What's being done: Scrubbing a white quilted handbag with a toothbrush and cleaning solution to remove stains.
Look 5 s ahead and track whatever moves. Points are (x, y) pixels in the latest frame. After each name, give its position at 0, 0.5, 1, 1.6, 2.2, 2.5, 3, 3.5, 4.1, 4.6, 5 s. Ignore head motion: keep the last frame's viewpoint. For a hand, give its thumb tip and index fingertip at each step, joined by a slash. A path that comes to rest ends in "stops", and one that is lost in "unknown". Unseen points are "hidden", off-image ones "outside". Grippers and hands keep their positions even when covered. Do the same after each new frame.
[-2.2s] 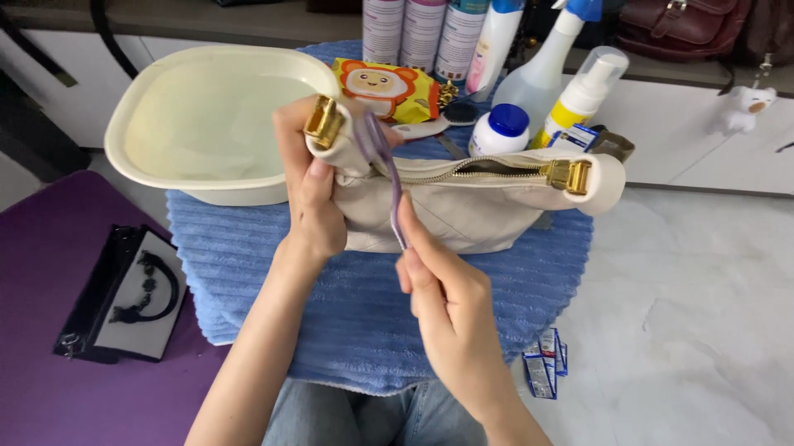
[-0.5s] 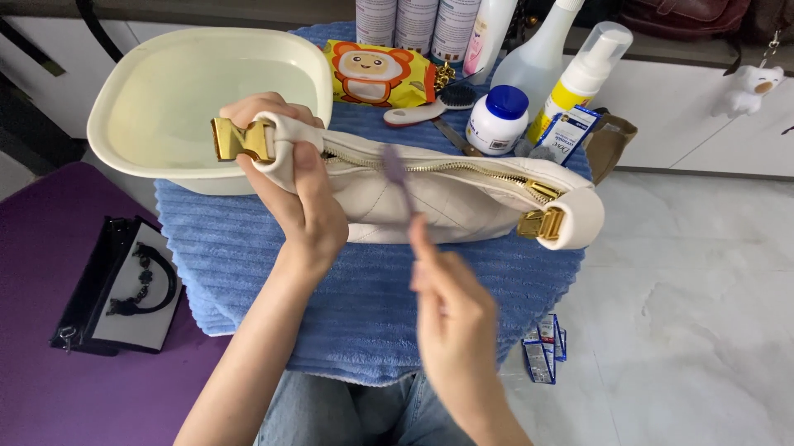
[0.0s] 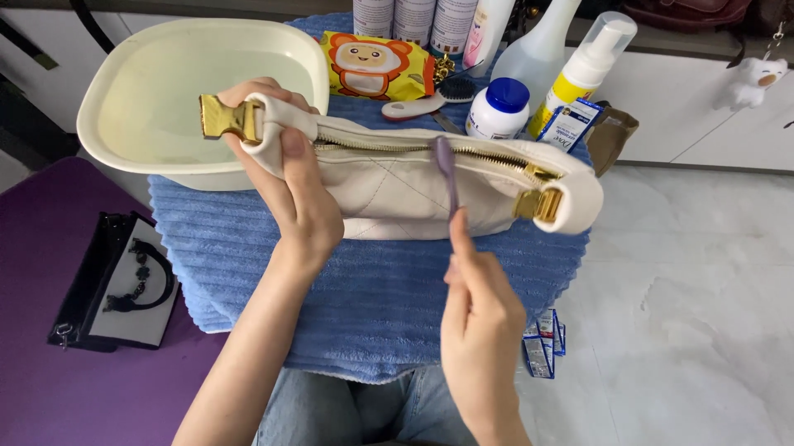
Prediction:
white quilted handbag: (416, 186) (429, 191) (428, 191) (445, 189) (413, 197) (459, 194) (488, 206) (464, 197) (451, 209) (467, 190) (486, 203)
purple toothbrush: (453, 201) (350, 196) (363, 196) (695, 173) (780, 82) outside outside outside (790, 118) (783, 91) (604, 136)
left hand: (288, 127)/(286, 105) (269, 155)/(298, 106) (272, 154)/(307, 111) (311, 130)/(208, 133) (563, 187)/(522, 182) (587, 166)/(534, 199) (504, 140)/(476, 153) (372, 142)/(366, 148) (280, 93)/(286, 116) (387, 70)/(380, 93) (334, 73)/(370, 83)
right hand: (464, 269)/(463, 217) (378, 264)/(366, 209) (383, 261)/(375, 207) (518, 185)/(617, 212) (687, 128)/(664, 135) (694, 130)/(666, 139) (702, 137)/(686, 139) (714, 138)/(698, 140) (720, 141)/(714, 145) (778, 95)/(696, 111) (557, 274)/(593, 247)

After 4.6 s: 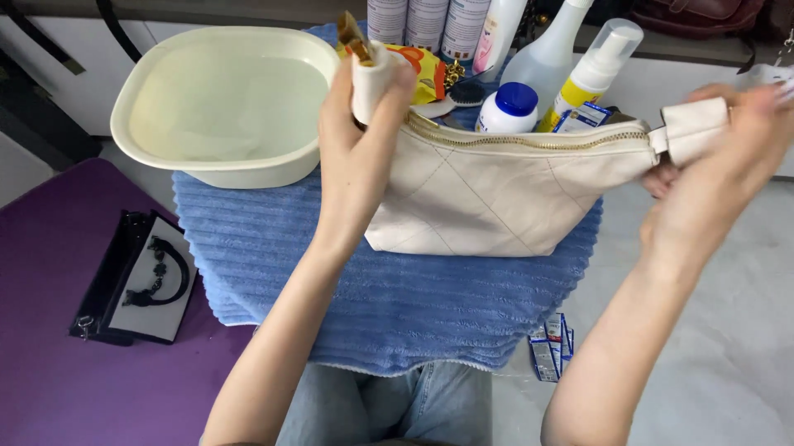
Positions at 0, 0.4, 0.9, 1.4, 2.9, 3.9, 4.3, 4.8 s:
white quilted handbag: (478, 186) (496, 197) (500, 196) (504, 202) (488, 206) stops
purple toothbrush: (782, 92) (609, 134) (416, 182) (409, 173) (403, 170) (413, 190) (417, 166) (419, 191)
left hand: (405, 72)/(397, 93) (357, 74)/(389, 84) (326, 103)/(310, 73) (351, 108)/(344, 42) (314, 88)/(356, 23) (317, 94)/(349, 27) (323, 100)/(348, 27) (326, 100)/(333, 26)
right hand: (776, 95)/(699, 112) (563, 266)/(598, 240) (432, 247)/(425, 189) (428, 237)/(416, 173) (427, 225)/(411, 172) (435, 259)/(422, 204) (432, 232)/(419, 164) (436, 262)/(419, 201)

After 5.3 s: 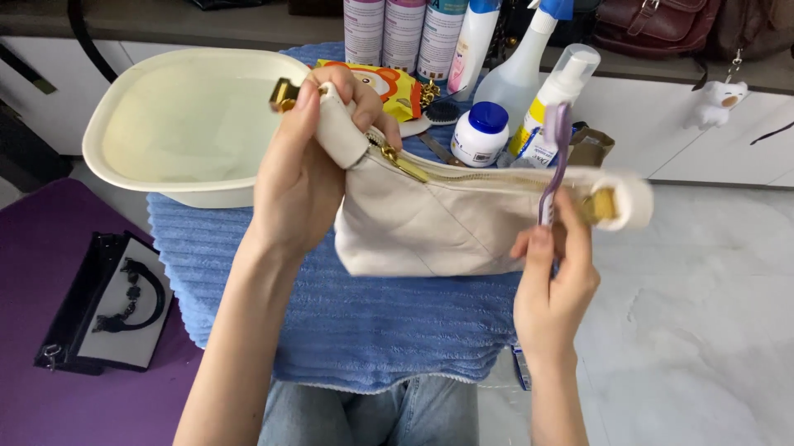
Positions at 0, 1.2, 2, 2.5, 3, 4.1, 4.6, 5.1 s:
white quilted handbag: (447, 221) (456, 218) (443, 227) (433, 225) (440, 234) (408, 216) (401, 220) (462, 237)
purple toothbrush: (551, 188) (527, 186) (526, 165) (528, 177) (483, 193) (457, 218) (454, 229) (550, 239)
left hand: (314, 87)/(349, 106) (406, 78)/(498, 123) (391, 119)/(481, 154) (389, 120)/(461, 171) (392, 129)/(469, 181) (332, 86)/(443, 131) (312, 96)/(414, 96) (434, 190)/(497, 204)
right hand: (543, 231)/(558, 193) (557, 227)/(541, 188) (562, 203)/(545, 169) (557, 223)/(550, 191) (511, 221)/(499, 190) (474, 253)/(472, 223) (471, 267)/(464, 234) (435, 285)/(497, 223)

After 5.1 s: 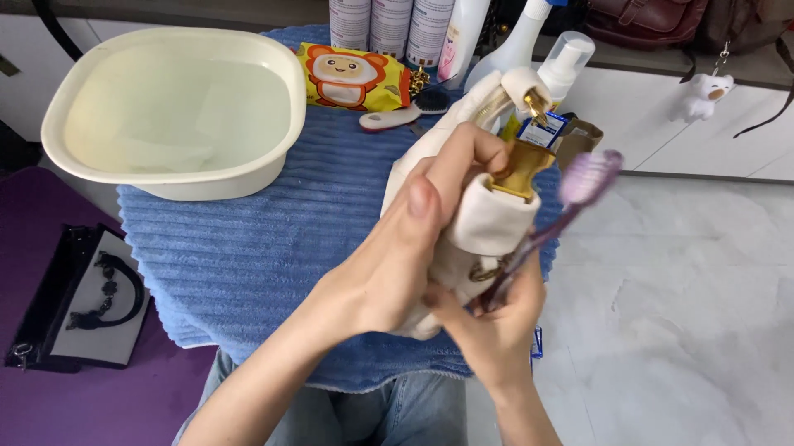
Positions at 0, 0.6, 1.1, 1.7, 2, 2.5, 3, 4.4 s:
white quilted handbag: (453, 235) (434, 313) (450, 314) (442, 282) (439, 284) (440, 286) (439, 288) (429, 265)
purple toothbrush: (543, 235) (714, 187) (682, 179) (559, 192) (554, 155) (523, 170) (549, 177) (585, 294)
left hand: (423, 192)/(491, 202) (371, 85)/(329, 30) (576, 242)/(546, 127) (491, 144)/(495, 111) (497, 161)/(500, 133) (495, 162)/(495, 132) (492, 163)/(491, 129) (456, 125)/(450, 95)
right hand: (424, 283)/(488, 218) (578, 244)/(582, 207) (555, 242)/(542, 184) (594, 221)/(569, 191) (573, 192)/(566, 154) (562, 203)/(538, 169) (585, 205)/(562, 177) (624, 317)/(594, 295)

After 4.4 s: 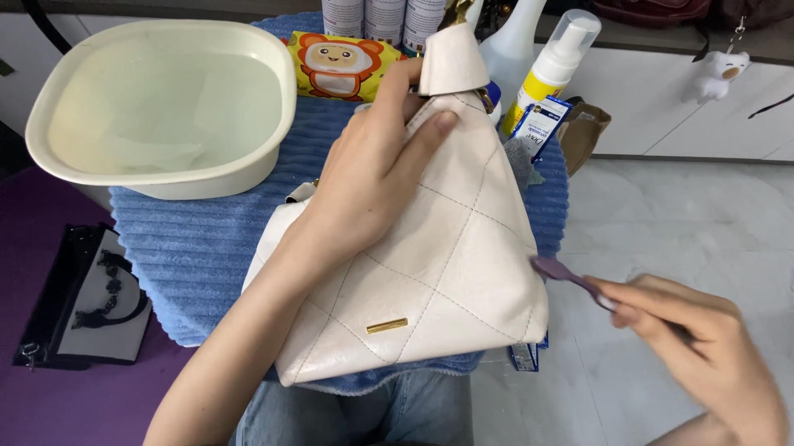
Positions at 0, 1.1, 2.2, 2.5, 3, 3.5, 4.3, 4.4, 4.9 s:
white quilted handbag: (422, 263) (447, 223) (439, 195) (437, 196) (437, 197) (442, 206) (422, 221) (423, 220) (414, 216)
purple toothbrush: (589, 287) (712, 165) (481, 212) (441, 284) (453, 275) (447, 284) (398, 173) (407, 175) (404, 182)
left hand: (446, 113)/(441, 81) (354, 127)/(343, 158) (344, 104)/(327, 93) (342, 106)/(328, 94) (347, 109)/(323, 98) (356, 119)/(331, 83) (361, 145)/(347, 80) (367, 147)/(350, 86) (356, 156)/(341, 89)
right hand: (630, 311)/(599, 288) (599, 173)/(634, 185) (535, 231)/(493, 221) (485, 295)/(444, 284) (498, 291)/(459, 281) (486, 299)/(447, 288) (462, 202)/(408, 176) (475, 204)/(421, 179) (449, 212)/(415, 187)

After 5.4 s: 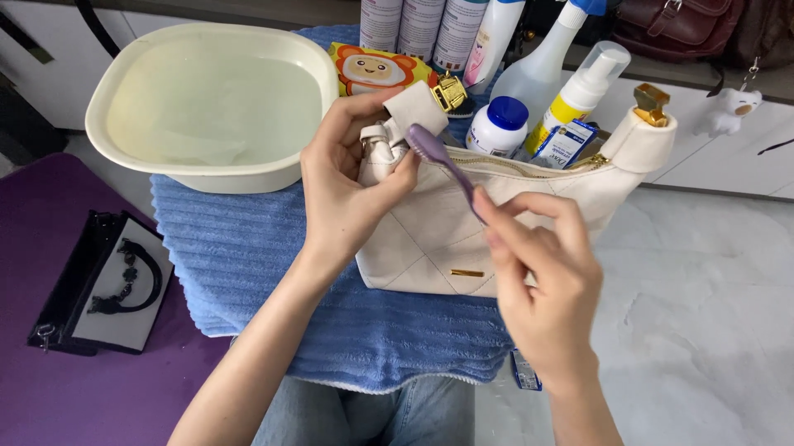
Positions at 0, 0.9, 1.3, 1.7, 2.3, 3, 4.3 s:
purple toothbrush: (466, 188) (451, 188) (449, 190) (454, 173) (446, 151) (473, 138) (458, 166)
left hand: (418, 154)/(398, 98) (415, 160)/(399, 96) (410, 159)/(394, 92) (383, 122)/(374, 75) (364, 111)/(398, 100) (361, 121)/(390, 116) (372, 112)/(394, 65)
right hand: (503, 225)/(482, 198) (490, 225)/(470, 199) (481, 227)/(462, 199) (466, 225)/(458, 178) (471, 202)/(457, 160) (492, 201)/(483, 153) (479, 218)/(466, 174)

